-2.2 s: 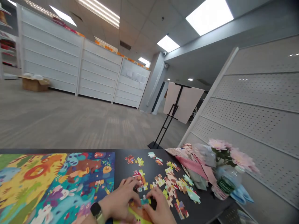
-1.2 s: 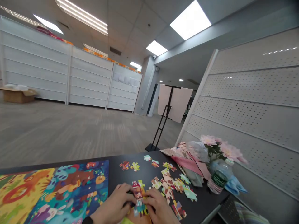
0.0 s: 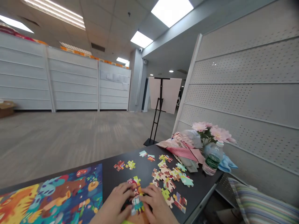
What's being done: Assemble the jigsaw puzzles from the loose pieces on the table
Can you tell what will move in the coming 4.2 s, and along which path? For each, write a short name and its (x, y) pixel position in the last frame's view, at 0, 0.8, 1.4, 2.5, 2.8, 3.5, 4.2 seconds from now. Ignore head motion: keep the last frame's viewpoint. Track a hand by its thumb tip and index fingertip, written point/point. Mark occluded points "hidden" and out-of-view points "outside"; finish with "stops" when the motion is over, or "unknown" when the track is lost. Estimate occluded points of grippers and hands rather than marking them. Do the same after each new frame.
dark red and orange puzzle piece: (120, 166) (120, 166) (120, 166) (121, 183) (122, 185) (122, 186) (121, 201)
left hand: (128, 209)/(137, 198) (133, 213)/(137, 199) (131, 199)/(134, 186) (120, 183)/(122, 174) (120, 188)/(124, 179) (122, 187)/(126, 185) (121, 207)/(127, 196)
right hand: (145, 204)/(137, 201) (144, 205)/(137, 201) (155, 190)/(150, 188) (145, 212)/(138, 201) (144, 212)/(138, 201) (142, 211)/(139, 200) (145, 210)/(138, 199)

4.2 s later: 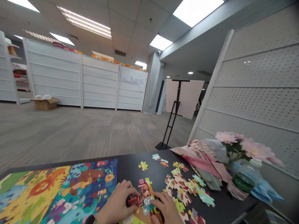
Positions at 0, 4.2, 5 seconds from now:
left hand: (133, 206)/(139, 197) (130, 201)/(130, 204) (126, 218)/(129, 206)
right hand: (156, 217)/(149, 204) (184, 220)/(179, 214) (169, 203)/(166, 195)

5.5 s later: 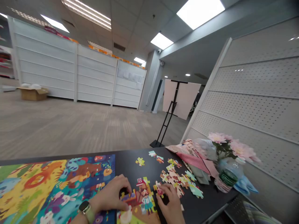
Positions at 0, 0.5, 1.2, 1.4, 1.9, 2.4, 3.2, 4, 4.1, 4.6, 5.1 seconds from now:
yellow-green puzzle piece: (140, 162) (140, 162) (141, 160) (140, 163) (133, 179) (153, 177) stops
left hand: (128, 212)/(130, 195) (127, 212)/(129, 196) (131, 201)/(130, 195) (131, 195)/(132, 182) (132, 181)/(133, 178) (139, 213)/(145, 189) (139, 213)/(144, 191) (140, 212)/(144, 191) (140, 212)/(144, 191) (137, 206)/(143, 192) (132, 200)/(140, 193)
right hand: (160, 195)/(158, 190) (158, 199)/(153, 197) (142, 165)/(141, 159) (142, 166)/(139, 160) (145, 175)/(144, 169) (157, 177)/(155, 173) (156, 183)/(153, 178) (155, 181)/(153, 174) (155, 181)/(153, 175) (165, 180)/(158, 177) (180, 195)/(177, 186)

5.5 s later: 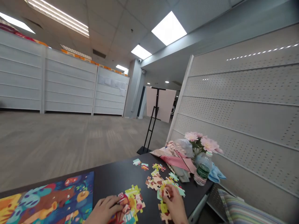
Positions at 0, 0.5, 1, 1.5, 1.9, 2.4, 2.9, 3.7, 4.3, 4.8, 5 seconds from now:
brown cow-spotted puzzle piece: (166, 192) (147, 199) (146, 200) (145, 215) (145, 218) (146, 218) (146, 218) (152, 218) (152, 218) hidden hidden
lime green puzzle piece: hidden hidden hidden (167, 207) (167, 207) (167, 207) (167, 207) (168, 209) (145, 218) hidden hidden
right hand: (164, 194)/(165, 186) (148, 196)/(149, 195) (149, 198)/(148, 190) (146, 213)/(147, 207) (146, 214)/(146, 207) (151, 211)/(148, 205) (149, 213)/(148, 207) (173, 219)/(171, 211) (151, 210)/(149, 208) (160, 186)/(159, 181) (155, 182)/(154, 177)

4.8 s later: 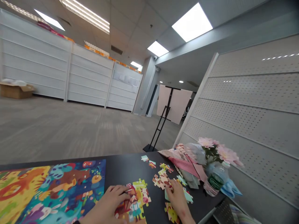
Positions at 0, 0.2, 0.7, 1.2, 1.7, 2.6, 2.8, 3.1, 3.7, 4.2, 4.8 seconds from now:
pale blue puzzle piece with orange-red roof: (152, 164) (152, 164) (151, 165) (123, 183) (124, 183) (121, 177) stops
pale blue puzzle piece: (145, 159) (145, 159) (145, 159) (145, 159) (145, 159) (144, 158) (144, 162) (148, 165) stops
red and white striped puzzle piece: (170, 169) (170, 169) (170, 169) (170, 169) (170, 169) (170, 169) (170, 169) (170, 169) (170, 169) (129, 180) (123, 178)
left hand: outside/(133, 201) (127, 223)/(133, 202) (126, 197)/(129, 180) (116, 183)/(121, 175) (118, 190)/(124, 180) (115, 188)/(122, 179) (119, 192)/(123, 181) (123, 202)/(126, 182) (122, 204)/(126, 182) (121, 193)/(126, 175) (119, 188)/(122, 175)
right hand: (167, 187)/(166, 182) (163, 182)/(162, 177) (153, 170)/(151, 162) (127, 182)/(126, 177) (133, 171)/(130, 173) (142, 158)/(144, 155) (143, 160)/(144, 157) (156, 163)/(157, 160) (170, 173)/(168, 165) (133, 187)/(132, 175) (130, 183)/(128, 172)

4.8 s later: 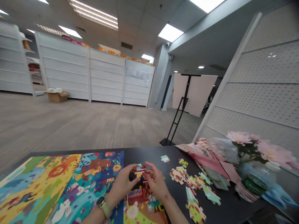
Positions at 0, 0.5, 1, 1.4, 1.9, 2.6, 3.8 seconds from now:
red and white striped puzzle piece: (140, 170) (136, 179) (137, 180) (139, 180) (140, 181) stops
left hand: (137, 178)/(139, 167) (134, 187)/(135, 176) (134, 186)/(135, 179) (134, 185)/(137, 178) (133, 186)/(137, 180) (136, 170)/(140, 167) (141, 182)/(142, 177)
right hand: (147, 175)/(144, 164) (152, 172)/(147, 170) (151, 174)/(146, 173) (145, 182)/(140, 179) (146, 184)/(141, 181) (157, 178)/(150, 173) (195, 186)/(191, 176)

